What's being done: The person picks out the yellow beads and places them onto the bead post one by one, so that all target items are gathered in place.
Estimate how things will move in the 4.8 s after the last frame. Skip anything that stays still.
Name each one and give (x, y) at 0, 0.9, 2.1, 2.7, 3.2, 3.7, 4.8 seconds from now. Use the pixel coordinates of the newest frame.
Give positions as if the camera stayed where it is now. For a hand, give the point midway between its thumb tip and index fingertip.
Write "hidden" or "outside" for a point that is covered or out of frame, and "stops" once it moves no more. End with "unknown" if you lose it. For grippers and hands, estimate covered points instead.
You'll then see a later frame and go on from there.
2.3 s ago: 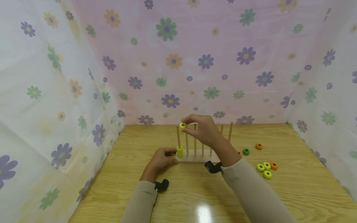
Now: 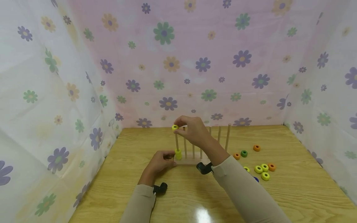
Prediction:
yellow bead: (175, 128) (175, 129) (178, 149) stops
right hand: (177, 129) (177, 130) (177, 130) (178, 129) (185, 131) (194, 135) (228, 143)

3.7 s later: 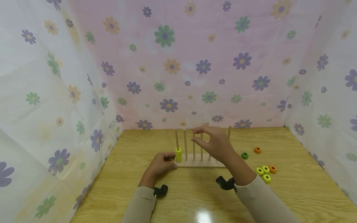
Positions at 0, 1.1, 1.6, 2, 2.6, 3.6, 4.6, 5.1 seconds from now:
right hand: (195, 137) (229, 145) (247, 145) (259, 148) (268, 159) (268, 166) stops

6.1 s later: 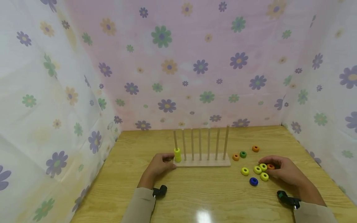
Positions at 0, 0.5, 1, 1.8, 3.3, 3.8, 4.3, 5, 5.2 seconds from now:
yellow bead: (263, 167) (264, 166) (262, 162) (255, 155) (243, 145) (237, 144) (232, 140) (225, 139) (223, 138)
right hand: (266, 166) (265, 165) (266, 161) (259, 155) (247, 147) (240, 145) (236, 142) (228, 141) (226, 141)

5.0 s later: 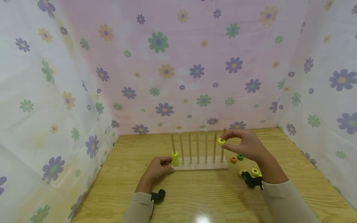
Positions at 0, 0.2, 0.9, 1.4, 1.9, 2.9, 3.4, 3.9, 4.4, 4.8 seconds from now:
yellow bead: (221, 142) (219, 141) (208, 138) (197, 133) (187, 131) (174, 131) (172, 131) stops
right hand: (225, 144) (223, 143) (211, 141) (200, 136) (190, 133) (177, 132) (174, 133) stops

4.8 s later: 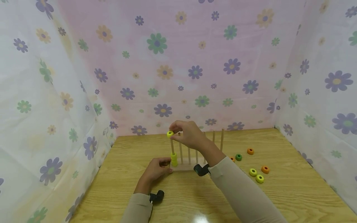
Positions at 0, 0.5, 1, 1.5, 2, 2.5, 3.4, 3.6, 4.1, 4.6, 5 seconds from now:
yellow bead: (170, 134) (170, 135) (170, 135) (170, 136) (173, 152) stops
right hand: (173, 135) (173, 136) (173, 136) (173, 136) (173, 136) (173, 136) (183, 138) (188, 141) (199, 146) (208, 152) (217, 152)

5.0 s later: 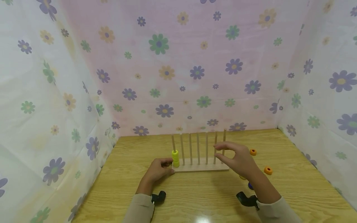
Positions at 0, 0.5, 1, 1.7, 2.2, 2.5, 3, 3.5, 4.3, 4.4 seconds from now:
yellow bead: (256, 173) (256, 173) (256, 173) (256, 173) (256, 173) (256, 173) (254, 170) (253, 170) (253, 166) (253, 165)
right hand: (219, 153) (228, 153) (242, 155) (256, 162) (259, 166) (260, 168) (258, 168) (257, 169) (257, 164) (258, 164)

